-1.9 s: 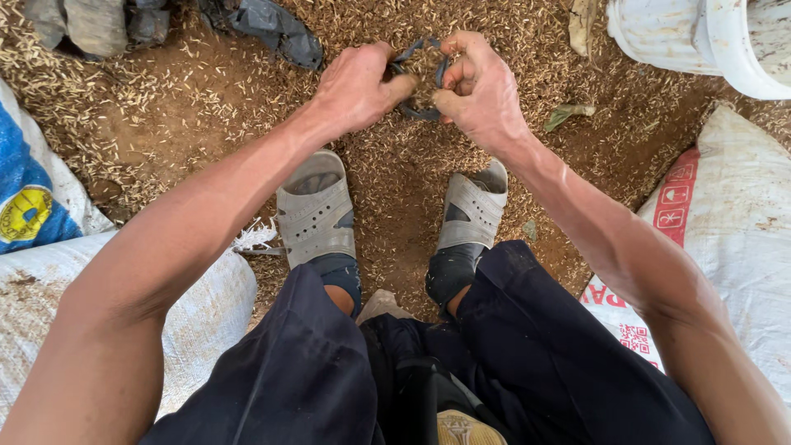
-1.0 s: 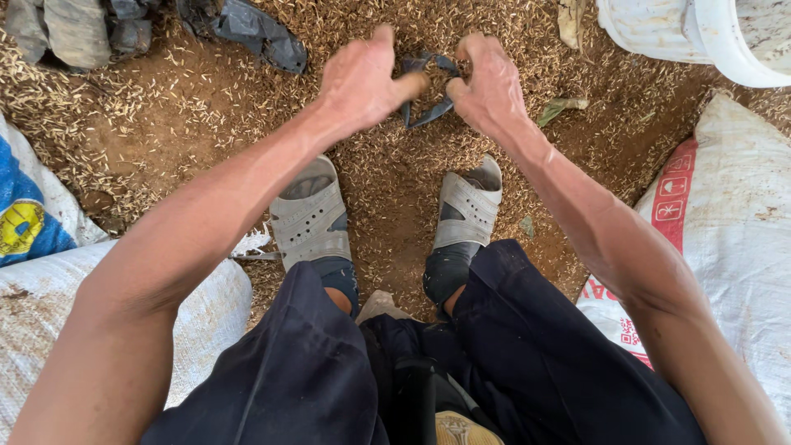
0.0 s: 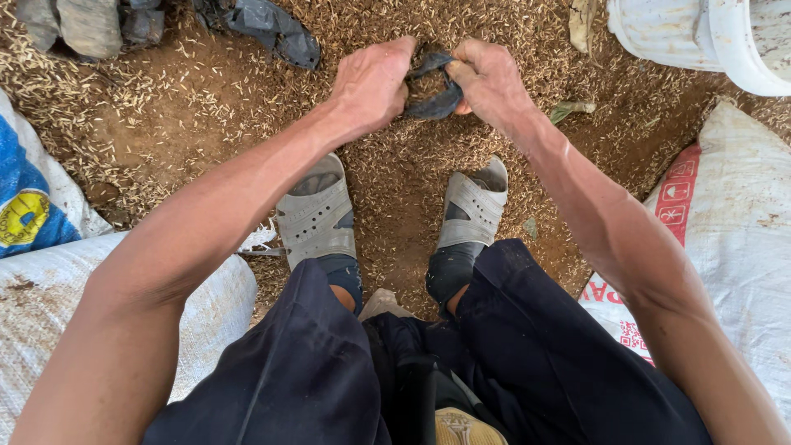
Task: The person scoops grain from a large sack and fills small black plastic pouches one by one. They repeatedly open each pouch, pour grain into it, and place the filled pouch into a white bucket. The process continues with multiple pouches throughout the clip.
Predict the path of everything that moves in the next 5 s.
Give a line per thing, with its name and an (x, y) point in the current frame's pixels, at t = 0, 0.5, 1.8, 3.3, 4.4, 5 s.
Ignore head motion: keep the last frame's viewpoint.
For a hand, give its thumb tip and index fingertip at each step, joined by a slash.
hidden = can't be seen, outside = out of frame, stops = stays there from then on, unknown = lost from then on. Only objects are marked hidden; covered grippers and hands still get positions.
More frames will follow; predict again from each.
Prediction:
small black plastic pouch: (431, 85) (435, 87) (420, 68) (449, 80) (463, 90) (466, 87)
left hand: (389, 83)/(402, 67) (402, 79)/(417, 68) (399, 60)/(380, 40) (432, 137)/(439, 127) (417, 102)/(411, 109) (438, 87)/(418, 97)

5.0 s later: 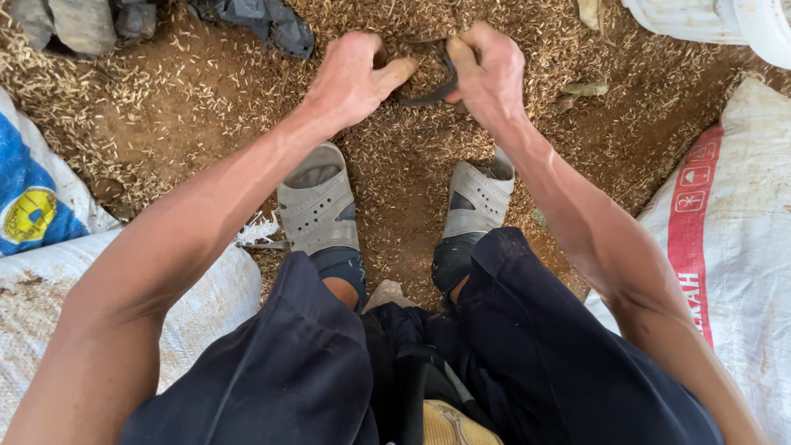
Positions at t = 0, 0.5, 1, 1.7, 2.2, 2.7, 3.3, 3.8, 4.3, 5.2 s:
small black plastic pouch: (426, 72) (418, 70) (433, 87) (435, 103) (431, 88) (438, 79) (434, 78) (438, 94) (434, 72) (447, 59)
left hand: (398, 73)/(379, 84) (379, 57)/(380, 66) (423, 53)/(418, 46) (428, 59)/(416, 70) (405, 67)/(406, 74) (401, 58)/(398, 69) (424, 33)/(420, 34) (414, 56)/(415, 73) (403, 65)/(398, 62) (405, 63)/(392, 71)
right hand: (459, 49)/(457, 61) (458, 86)/(459, 51) (441, 47)/(441, 37) (442, 46)/(438, 40) (438, 74)/(435, 35) (456, 78)/(454, 57) (457, 47)/(453, 40) (434, 61)/(428, 25) (447, 81)/(451, 48) unknown

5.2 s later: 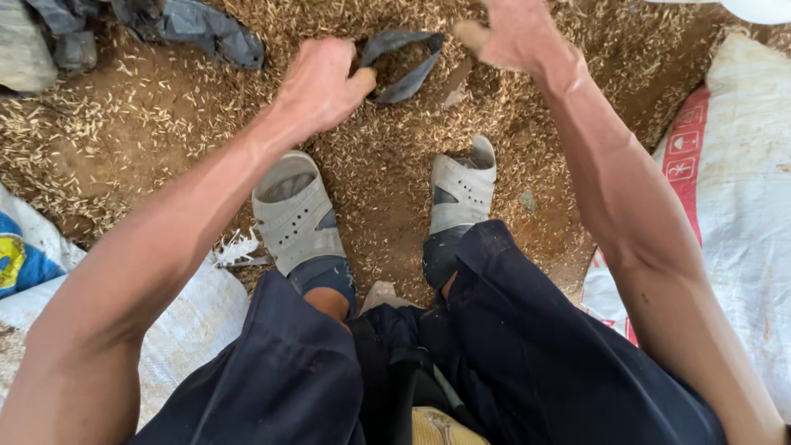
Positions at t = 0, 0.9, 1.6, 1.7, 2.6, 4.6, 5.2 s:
small black plastic pouch: (400, 66) (397, 58) (383, 95) (381, 101) (402, 81) (406, 79) (393, 81)
left hand: (357, 75)/(346, 84) (374, 29)/(362, 56) (361, 56)/(360, 69) (362, 59)/(360, 62) (373, 47)/(370, 55) (371, 58)/(370, 59) (382, 49)/(375, 52)

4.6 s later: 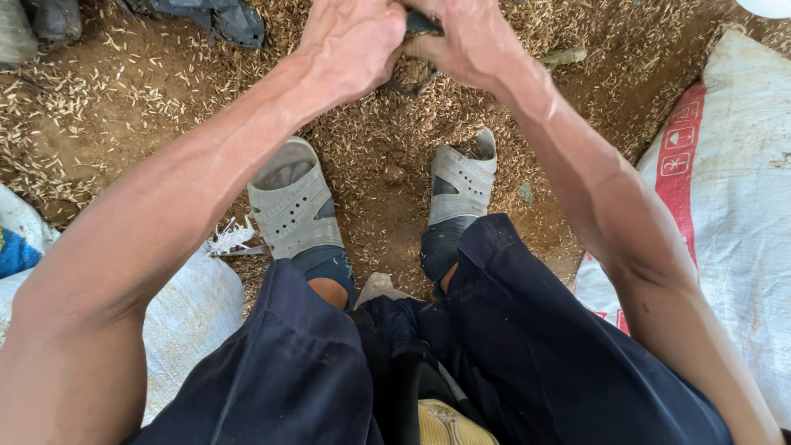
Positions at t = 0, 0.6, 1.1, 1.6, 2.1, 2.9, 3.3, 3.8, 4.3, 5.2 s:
small black plastic pouch: (413, 59) (400, 61) (400, 59) (402, 52) (390, 44) (394, 60) (406, 64) (352, 52) (387, 22) (417, 38)
left hand: (377, 37)/(376, 38) (390, 28)/(382, 30) (372, 60)/(347, 70) (368, 47)/(345, 64) (357, 46)/(349, 54) (367, 42)/(362, 42) (407, 13)/(396, 9) (352, 23)/(332, 23) outside (393, 34)/(381, 44)
right hand: (414, 37)/outside (430, 30)/(430, 39) (431, 105)/(445, 49) (446, 107)/(435, 70) (445, 53)/(423, 37) (409, 55)/(412, 9) (419, 35)/(408, 13) (366, 28)/(348, 6) outside (446, 52)/(431, 22)

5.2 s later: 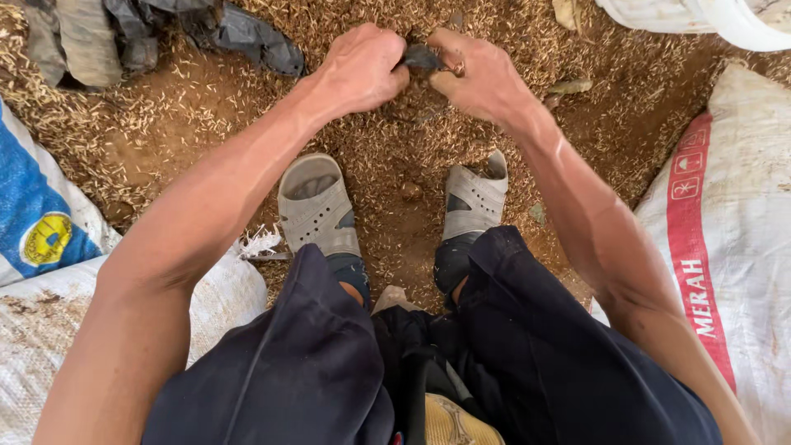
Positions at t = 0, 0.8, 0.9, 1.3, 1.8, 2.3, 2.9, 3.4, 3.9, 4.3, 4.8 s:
small black plastic pouch: (418, 72) (424, 75) (427, 77) (430, 80) (437, 79) (430, 79) (437, 75) (436, 84) (437, 79) (430, 78) (433, 72)
left hand: (397, 68)/(387, 76) (398, 81)/(389, 78) (393, 78)/(389, 85) (401, 77)/(382, 90) (408, 71)/(388, 81) (405, 52)/(397, 63) (417, 50)/(409, 52) (404, 64)/(389, 76) (404, 56)/(393, 70) (420, 43)/(424, 42) (401, 51)/(399, 68)
right hand: (443, 83)/(431, 58) (437, 69)/(433, 46) (469, 66)/(464, 45) (448, 149)/(449, 106) (479, 107)/(468, 99) (470, 96)/(469, 44) (431, 122)/(421, 92) (451, 147)/(457, 107) (487, 111)/(478, 103) (466, 88)/(469, 83) (450, 56)/(451, 50)

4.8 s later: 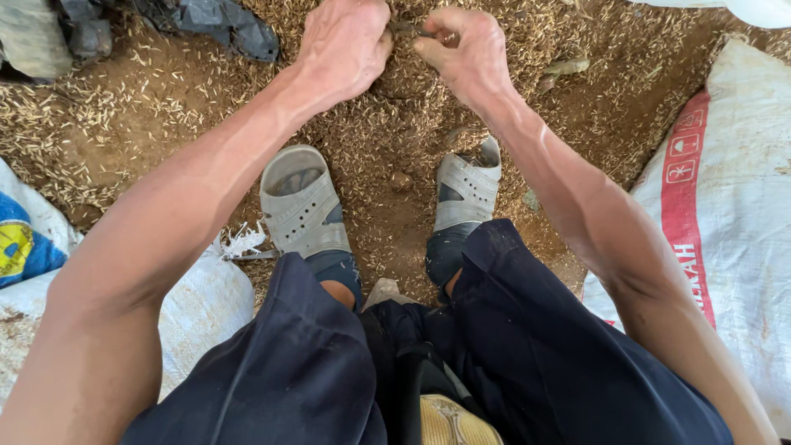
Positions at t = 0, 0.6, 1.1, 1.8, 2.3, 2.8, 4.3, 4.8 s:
small black plastic pouch: (405, 59) (413, 67) (413, 63) (416, 62) (428, 60) (431, 67) (425, 65) (425, 65)
left hand: (369, 37)/(367, 56) (394, 32)/(387, 36) (403, 42)/(400, 47) (420, 58)/(404, 27) (423, 56)/(404, 50) (380, 60)/(378, 80) unknown
right hand: (423, 42)/(424, 34) (439, 60)/(434, 42) (423, 47)/(426, 31) (441, 60)/(442, 31) (443, 46)/(439, 25) (436, 91)/(436, 30) (464, 114)/(440, 81) (411, 148)/(417, 76)

